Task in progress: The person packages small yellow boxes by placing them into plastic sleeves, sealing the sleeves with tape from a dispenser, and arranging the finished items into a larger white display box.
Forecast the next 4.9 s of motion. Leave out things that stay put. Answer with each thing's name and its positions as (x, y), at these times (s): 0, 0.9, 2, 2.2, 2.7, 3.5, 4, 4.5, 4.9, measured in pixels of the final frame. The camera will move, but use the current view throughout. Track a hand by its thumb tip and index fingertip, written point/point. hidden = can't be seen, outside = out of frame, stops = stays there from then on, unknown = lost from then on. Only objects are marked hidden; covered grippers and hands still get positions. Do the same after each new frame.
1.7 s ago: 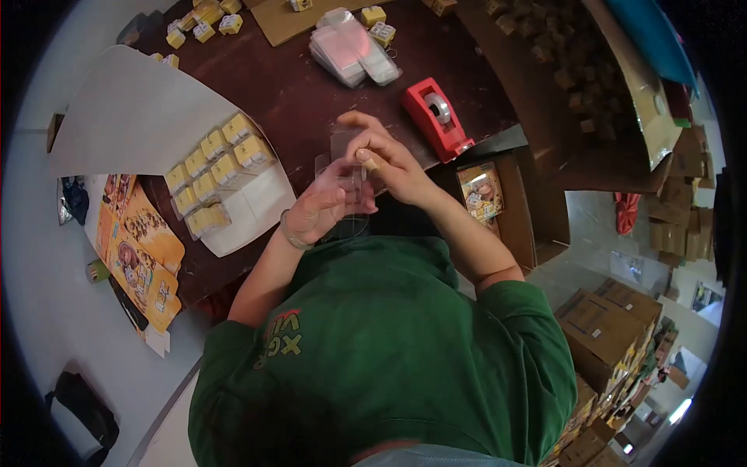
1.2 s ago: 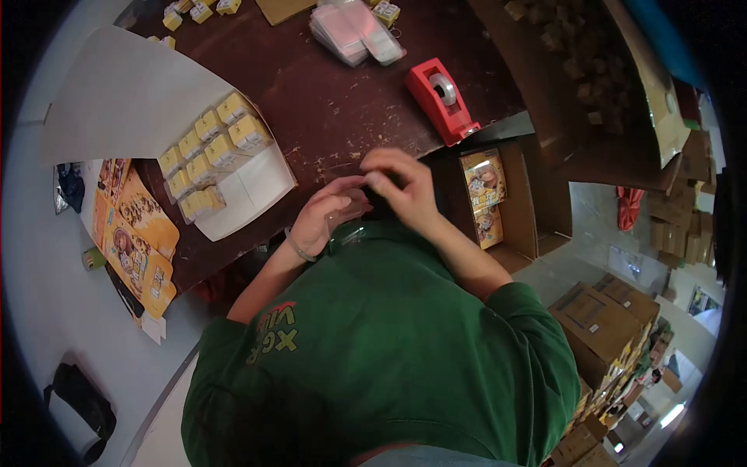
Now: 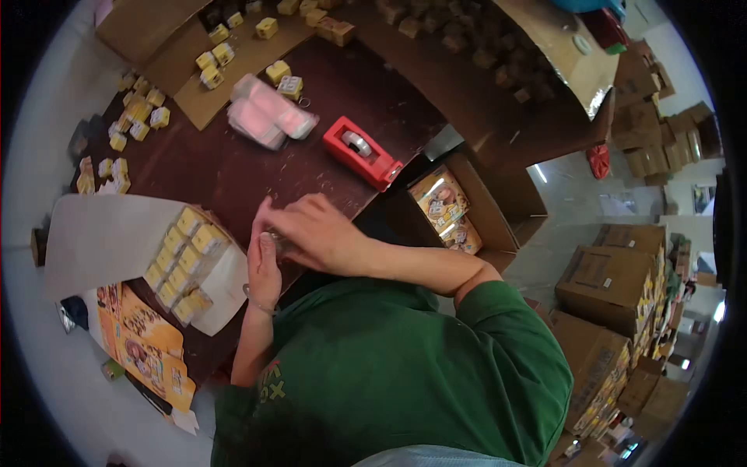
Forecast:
clear plastic sleeve: (278, 237) (279, 206) (270, 237) (272, 247) (290, 205) (300, 202) (304, 241) stops
small yellow printed box: hidden (399, 67) (258, 241) (263, 251) (288, 205) (297, 202) (303, 240) hidden hidden
yellow and white cube toy: (267, 28) (267, 28) (267, 28) (267, 28) (267, 28) (258, 61) (303, 192) (290, 254) (302, 238)
left hand: (265, 231)/(262, 202) (241, 197)/(256, 189) (225, 239)/(236, 222) (240, 242)/(257, 215) (302, 210)/(275, 195) (309, 211)/(281, 190) (313, 252)/(291, 229) (313, 251)/(291, 224) (311, 250)/(294, 222)
right hand: (290, 258)/(265, 215) (405, 83)/(397, 50) (290, 275)/(275, 249) (298, 269)/(280, 257) (320, 35)/(321, 21) (268, 48)/(256, 47) (303, 210)/(304, 185) (302, 264)/(263, 243) (304, 230)/(298, 216)

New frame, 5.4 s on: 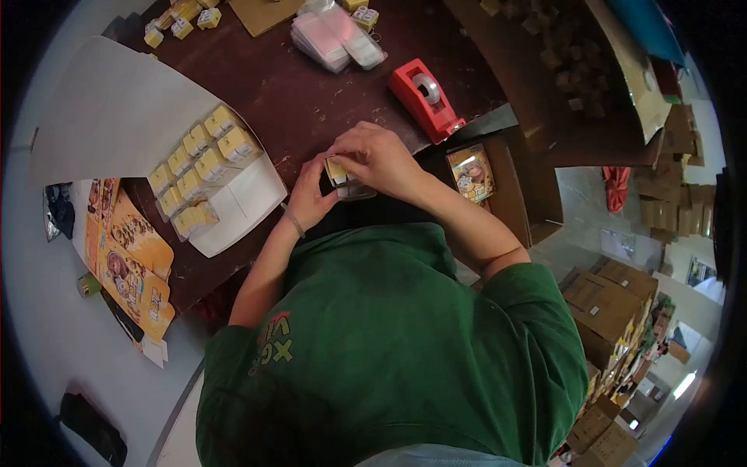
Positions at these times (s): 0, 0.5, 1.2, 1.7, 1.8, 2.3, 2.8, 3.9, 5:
clear plastic sleeve: (348, 177) (349, 174) (350, 168) (353, 170) (348, 162) (344, 165) (355, 176) (412, 143) (412, 137)
yellow and white cube toy: (340, 172) (344, 170) (345, 165) (352, 164) (349, 159) (341, 163) (354, 175) (414, 142) (414, 136)
left hand: (341, 192)/(329, 154) (343, 193)/(337, 152) (349, 187)/(338, 147) (356, 164)/(359, 140) (356, 166)/(359, 139) (348, 168)/(352, 145) (362, 191)/(352, 150) (423, 149)/(431, 128) (420, 133)/(427, 119)
right hand: (340, 164)/(333, 153) (348, 159)/(347, 144) (356, 150)/(351, 144) (375, 190)/(371, 176) (361, 184)/(354, 170) (350, 166)/(344, 147) (351, 163)/(353, 154) (455, 119)/(452, 121) (421, 150)/(435, 134)

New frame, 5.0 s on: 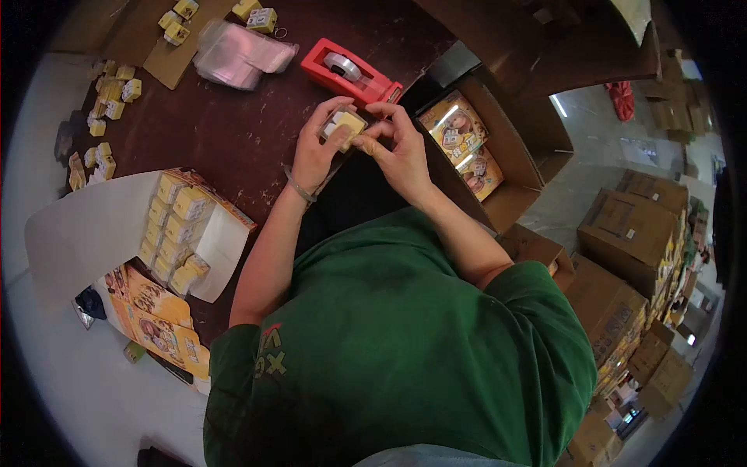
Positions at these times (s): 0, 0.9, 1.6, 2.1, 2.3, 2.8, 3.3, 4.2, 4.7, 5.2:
clear plastic sleeve: (343, 127) (355, 126) (354, 126) (353, 124) (343, 122) (204, 259) (195, 263) stops
small yellow printed box: hidden (357, 125) (357, 125) (354, 124) (338, 120) (191, 277) hidden hidden hidden hidden
yellow and white cube toy: (343, 126) hidden hidden hidden (351, 131) (203, 255) (189, 267) stops
clear plastic sleeve: hidden hidden hidden hidden hidden hidden hidden (270, 200) (286, 223) (295, 241)
left hand: (345, 122)/(351, 101) (361, 123)/(368, 101) (363, 117)/(370, 97) (361, 121)/(364, 101) (338, 111)/(343, 97) (263, 247)/(283, 231) (261, 232)/(281, 219) (274, 244)/(292, 201) (262, 211)/(296, 190) (294, 226)/(309, 211)
right hand: (355, 140)/(366, 115) (387, 86)/(390, 84) (402, 113)/(397, 116) (367, 140)/(373, 109) (358, 151)/(371, 116) (218, 271)/(182, 249) (196, 71)/(200, 46) (277, 208)/(281, 206) (292, 232)/(284, 224) (280, 247)/(267, 230)

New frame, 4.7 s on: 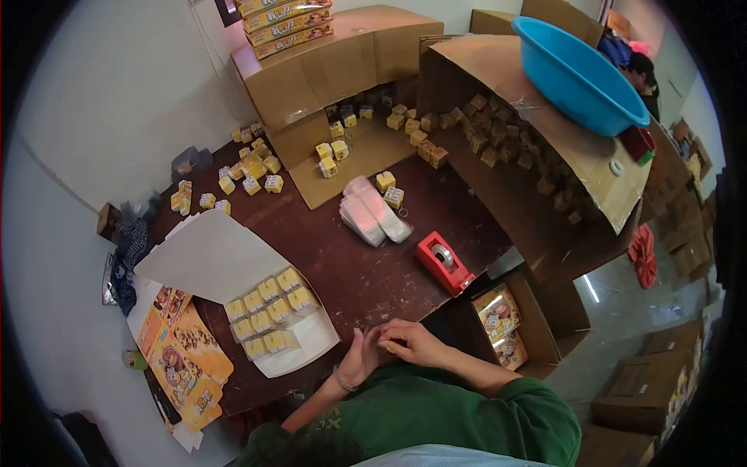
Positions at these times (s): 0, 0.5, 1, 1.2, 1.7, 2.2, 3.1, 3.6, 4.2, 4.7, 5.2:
clear plastic sleeve: (379, 342) (374, 358) (396, 339) (395, 336) (397, 301) (387, 325) (399, 344) (391, 335) (372, 302) (371, 315) (393, 341)
small yellow printed box: hidden hidden hidden hidden hidden hidden (398, 306) (400, 300) (386, 296) (368, 317) (393, 350)
left hand: (366, 328)/(389, 325) (371, 351)/(385, 344) (404, 352)/(401, 324) (403, 340)/(395, 311) (384, 308)/(380, 288) (366, 297)/(376, 308) (377, 304)/(405, 312) (362, 301)/(393, 303) (339, 299)/(346, 284) (337, 308)/(348, 295) (392, 348)/(403, 316)
right hand: (385, 347)/(380, 341) (374, 354)/(366, 341) (404, 330)/(388, 320) (405, 328)/(390, 318) (397, 317)/(401, 267) (532, 179)/(537, 177) (405, 323)/(392, 273) (402, 316)/(402, 275) (387, 318)/(396, 282) (387, 331)/(376, 322) (410, 347)/(399, 344)

